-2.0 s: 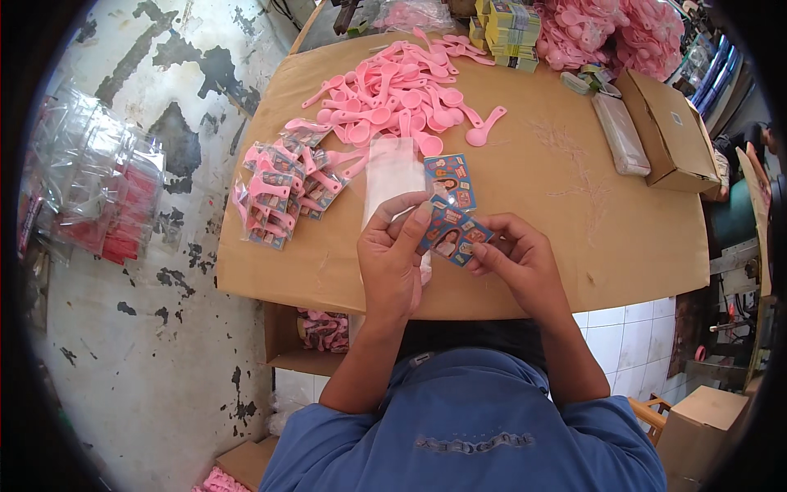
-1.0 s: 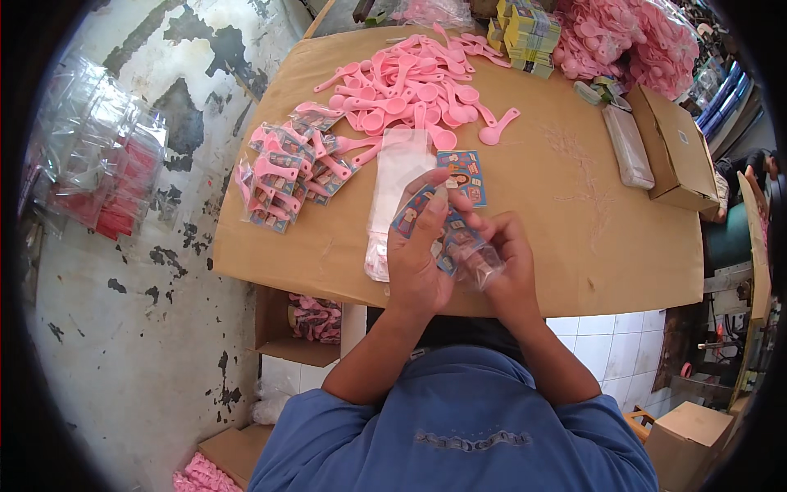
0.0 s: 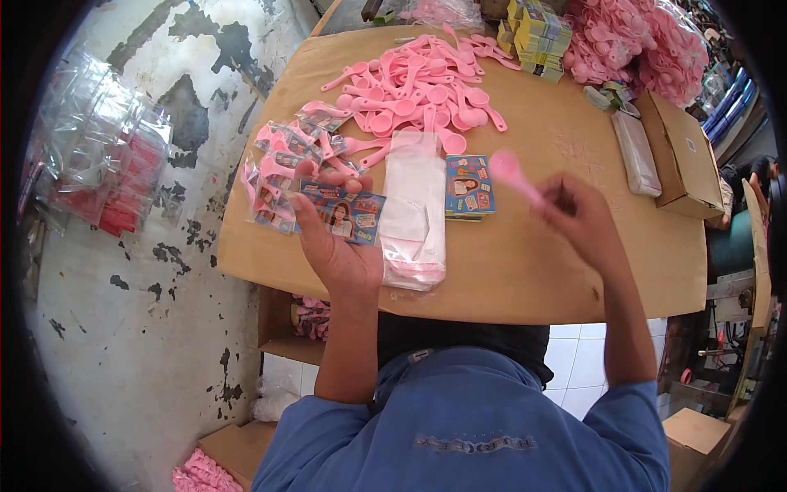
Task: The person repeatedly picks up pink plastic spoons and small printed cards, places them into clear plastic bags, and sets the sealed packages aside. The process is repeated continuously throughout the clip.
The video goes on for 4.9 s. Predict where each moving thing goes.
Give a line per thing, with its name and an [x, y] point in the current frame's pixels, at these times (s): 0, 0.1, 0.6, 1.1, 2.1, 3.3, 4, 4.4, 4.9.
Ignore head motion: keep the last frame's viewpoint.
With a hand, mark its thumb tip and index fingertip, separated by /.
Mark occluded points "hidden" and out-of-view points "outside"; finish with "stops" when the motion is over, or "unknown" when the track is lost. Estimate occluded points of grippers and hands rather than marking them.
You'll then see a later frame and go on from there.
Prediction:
blue printed card: [342, 214] [353, 208] [368, 212] [359, 212] [422, 233] [474, 269] [487, 272] [470, 264] [490, 275]
clear plastic bag: [350, 215] [360, 210] [373, 213] [364, 215] [429, 240] [476, 255] [496, 255] [475, 246] [490, 270]
pink plastic spoon: [516, 180] [487, 237] [475, 243] [463, 252] [417, 211] [490, 245] [484, 244] [481, 244] [496, 249]
left hand: [293, 200]/[308, 164] [298, 194]/[316, 156] [310, 195]/[333, 155] [303, 197]/[325, 158] [391, 184]/[417, 158] [488, 247]/[480, 201] [499, 270]/[498, 215] [479, 243]/[480, 222] [466, 248]/[476, 238]
right hand: [540, 205]/[538, 197] [525, 245]/[522, 239] [512, 265]/[508, 257] [505, 268]/[501, 261] [488, 265]/[487, 248] [517, 223]/[527, 200] [555, 203]/[559, 193] [544, 236]/[536, 228] [522, 242]/[516, 243]

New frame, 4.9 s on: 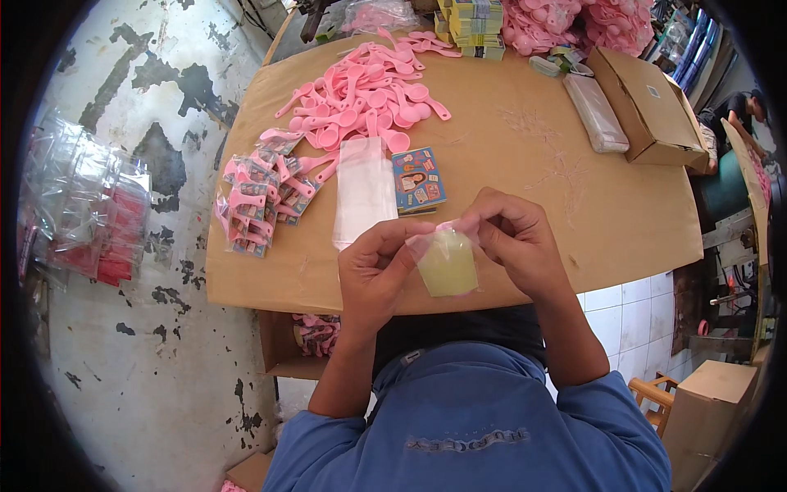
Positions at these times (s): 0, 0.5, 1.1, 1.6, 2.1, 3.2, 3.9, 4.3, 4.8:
blue printed card: [446, 263] [444, 250] [367, 261] [253, 218] [264, 228] [251, 280] [255, 303] [245, 363] hidden
clear plastic bag: [445, 258] [442, 247] [377, 250] [252, 214] [263, 226] [250, 278] [254, 302] [244, 361] hidden
pink plastic spoon: [445, 236] [418, 241] [380, 247] [251, 205] [261, 222] [249, 275] [249, 298] [241, 361] hidden
pile of packaged spoons: [263, 194] [263, 194] [263, 194] [263, 194] [260, 196] [263, 232] [253, 252] [239, 317] [305, 322]
left hand: [416, 241]/[425, 229] [427, 255]/[409, 215] [369, 254]/[372, 231] [245, 242]/[247, 210] [230, 245]/[210, 247] [219, 276]/[221, 273] [225, 288]/[211, 283] [222, 351]/[208, 344] [307, 350]/[299, 349]
right hand: [471, 224]/[465, 226] [465, 236]/[472, 221] [467, 243]/[471, 228] [454, 222]/[458, 213] [261, 213]/[255, 152] [225, 264]/[218, 194] [223, 280]/[224, 218] [213, 342]/[199, 299] [189, 318]/[178, 293]

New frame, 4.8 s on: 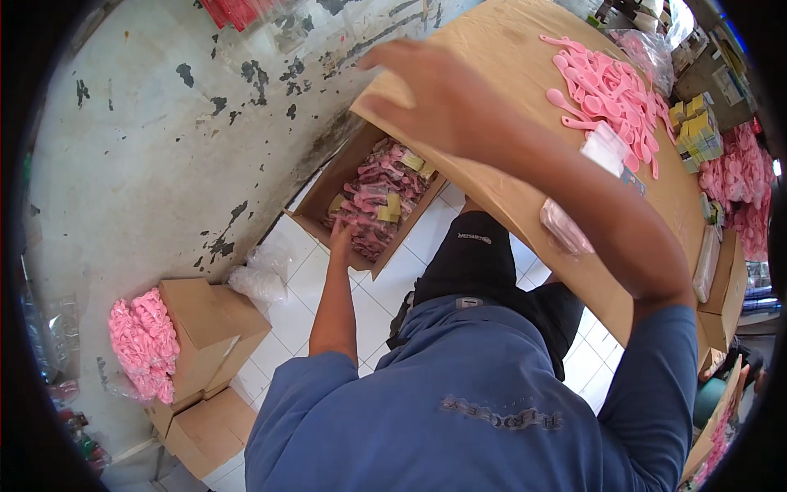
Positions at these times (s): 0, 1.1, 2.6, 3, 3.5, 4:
blue printed card: [632, 183] [637, 197] [654, 270] [681, 269] [640, 244] [643, 245]
clear plastic bag: hidden [583, 181] [576, 146] [586, 157] [630, 183] [637, 193]
left hand: [357, 222]/[346, 214] [577, 160]/[557, 153] [563, 127]/[555, 133] [570, 121]/[567, 110] [638, 182]/[636, 169] [641, 187]/[642, 174]
right hand: [377, 101]/[381, 68] [633, 196]/[630, 194] [660, 270]/[663, 271] [681, 276]/[676, 273] [647, 254]/[635, 251] [649, 259]/[640, 257]

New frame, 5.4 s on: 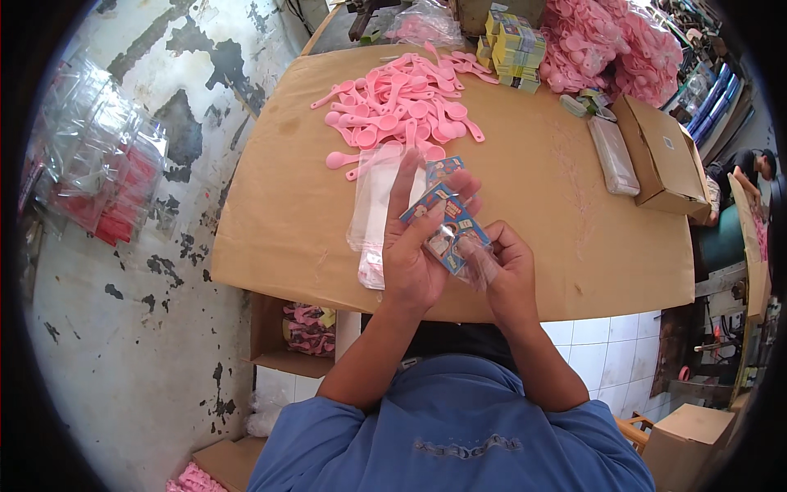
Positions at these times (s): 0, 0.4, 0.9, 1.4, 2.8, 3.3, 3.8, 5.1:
blue printed card: [445, 228] [424, 224] [331, 234] [337, 257] [360, 241] [353, 248] [365, 237] [444, 228]
clear plastic bag: [453, 236] [433, 235] [329, 232] [344, 261] [369, 246] [363, 253] [374, 244] [456, 239]
pink plastic spoon: hidden hidden hidden hidden [515, 118] [502, 113] [522, 127] [445, 211]
blue printed card: [445, 172] [445, 172] [445, 172] [445, 172] [447, 193] [449, 184] stops
bunch of pink spoons: [467, 65] [467, 65] [467, 65] [466, 67] [486, 120] stops
left hand: [437, 209]/[408, 153] [425, 202]/[436, 178] [310, 209]/[327, 195] [327, 238]/[344, 224] [344, 217]/[364, 203] [335, 225]/[356, 212] [350, 212]/[369, 199] [416, 193]/[446, 177]
right hand: [466, 243]/[466, 243] [452, 239]/[466, 234] [460, 110]/[463, 98] [432, 84]/[441, 68] [454, 227]/[447, 201] [508, 118]/[506, 111] [534, 131]/[539, 127] [476, 255]/[485, 230]

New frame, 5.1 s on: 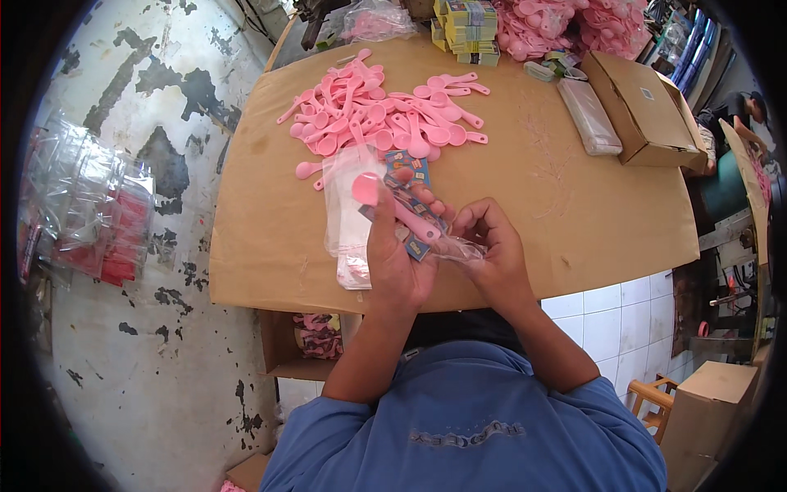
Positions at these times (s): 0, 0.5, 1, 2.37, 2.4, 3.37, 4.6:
blue printed card: [406, 221] [405, 223] [462, 248] [443, 247] [446, 246] [440, 268] [276, 211]
clear plastic bag: [421, 230] [417, 242] [463, 228] [445, 234] [448, 233] [438, 266] [275, 210]
pink plastic spoon: [393, 207] [402, 208] [469, 221] [442, 224] [444, 222] hidden [270, 208]
blue printed card: [408, 169] [408, 169] [408, 169] [408, 169] [408, 169] [408, 169] [436, 175]
left hand: [371, 192]/[401, 171] [395, 190]/[425, 169] [459, 232]/[459, 196] [434, 231]/[438, 209] [431, 232]/[436, 209] [428, 271]/[429, 245] [339, 207]/[334, 216]
right hand: [445, 243]/[453, 216] [471, 248]/[455, 233] [481, 238]/[485, 199] [469, 227]/[461, 217] [470, 223]/[462, 213] [457, 266]/[460, 241] [445, 182]/[459, 189]

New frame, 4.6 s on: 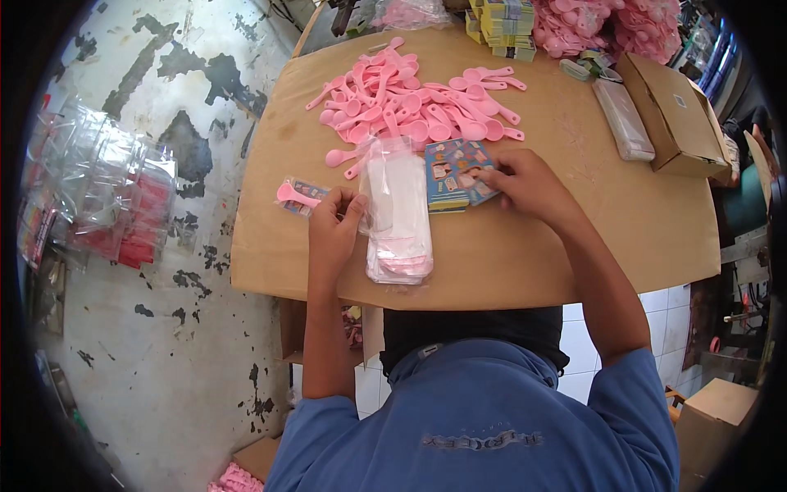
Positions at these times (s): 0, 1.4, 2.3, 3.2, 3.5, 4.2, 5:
blue printed card: [470, 170] [481, 209] [446, 209] [408, 227] [360, 220] [364, 229] [386, 216]
clear plastic bag: [386, 197] [427, 205] [437, 207] [427, 233] [370, 225] [376, 237] [409, 225]
pink plastic spoon: [488, 73] [488, 73] [488, 73] [488, 73] [488, 73] [496, 75] [406, 221]
left hand: [368, 198]/[363, 207] [424, 196]/[427, 181] [462, 220]/[457, 193] [410, 209]/[412, 172] [344, 199]/[349, 179] [335, 209]/[354, 187] [347, 196]/[376, 164]
right hand: [478, 178]/[492, 185] [497, 217]/[489, 214] [473, 210]/[470, 202] [449, 237]/[464, 230] [473, 211]/[473, 193] [511, 80]/[514, 74] [454, 251]/[447, 228]

